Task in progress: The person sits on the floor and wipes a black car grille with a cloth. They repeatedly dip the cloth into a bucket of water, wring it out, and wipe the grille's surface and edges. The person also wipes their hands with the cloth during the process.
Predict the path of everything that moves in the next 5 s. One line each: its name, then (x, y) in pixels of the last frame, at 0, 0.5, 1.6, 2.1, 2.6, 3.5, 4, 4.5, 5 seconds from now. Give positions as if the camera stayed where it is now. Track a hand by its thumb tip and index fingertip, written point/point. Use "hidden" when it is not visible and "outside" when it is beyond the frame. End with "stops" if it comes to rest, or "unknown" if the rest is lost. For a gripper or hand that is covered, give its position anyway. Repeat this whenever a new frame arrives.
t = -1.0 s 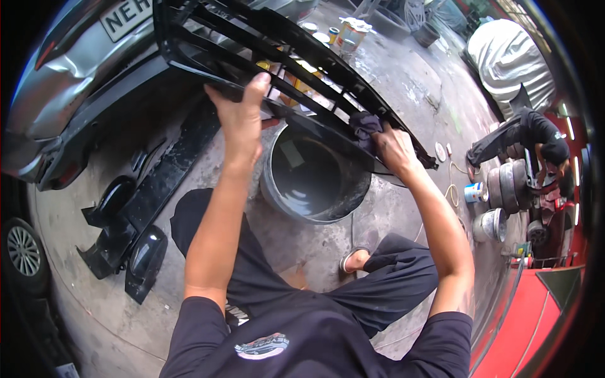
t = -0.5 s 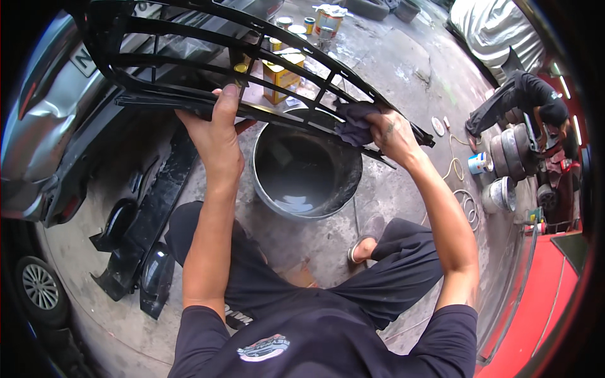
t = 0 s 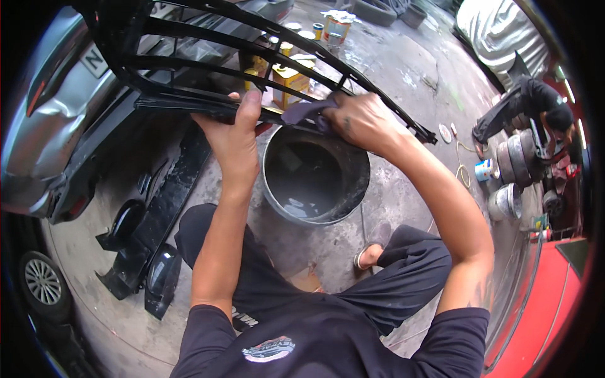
black car grille: (267, 66) (266, 68) (280, 83) (288, 78) (430, 80) (349, 127) (350, 121) (344, 112) (345, 115)
dark purple cloth: (310, 114) (340, 122) (369, 128) (434, 157) (442, 122) (350, 187) (360, 132) (311, 136) (326, 134)
left hand: (255, 94)/(216, 84) (239, 90)/(215, 82) (195, 89)/(206, 89) (187, 68)/(199, 69) (481, 58)/outside (319, 127)/(333, 90) (309, 123)/(325, 89) (310, 109)/(323, 78) (319, 111)/(328, 79)
right hand: (333, 119)/(333, 118) (363, 138)/(352, 132) (374, 144)/(370, 139) (427, 163)/(432, 148) (463, 96)/(453, 109) (357, 166)/(357, 162) (354, 140)/(355, 138) (316, 151)/(315, 149) (328, 143)/(330, 142)

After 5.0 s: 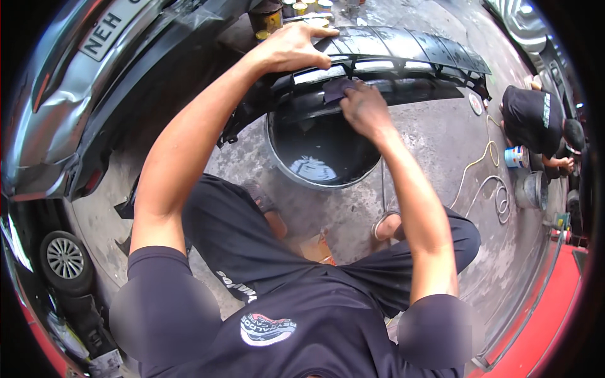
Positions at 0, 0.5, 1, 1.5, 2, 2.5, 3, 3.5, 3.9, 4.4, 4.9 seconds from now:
black car grille: (354, 68) (363, 75) (372, 86) (369, 85) (376, 84) (370, 84) (368, 79) (363, 81) (361, 82) (366, 86) (363, 87)
dark purple cloth: (337, 91) (390, 93) (423, 106) (455, 122) (436, 108) (377, 86) (364, 79) (346, 89) (288, 97) (305, 100) (377, 107)
left hand: (323, 64)/(334, 31) (310, 71)/(330, 39) (300, 76)/(323, 44) (302, 75)/(320, 50) (316, 80)/(332, 45) (314, 75)/(331, 41) (332, 83)/(332, 44) (338, 81)/(333, 46) (342, 79)/(334, 46) (352, 93)/(346, 48) (342, 91)/(339, 50)
right hand: (340, 101)/(343, 100) (397, 99)/(396, 95) (438, 116)/(434, 109) (421, 89)/(422, 95) (408, 89)/(413, 93) (362, 87)/(370, 80) (363, 87)/(370, 80) (340, 87)/(338, 85) (289, 113)/(285, 105) (310, 108)/(309, 96) (397, 102)/(395, 97)

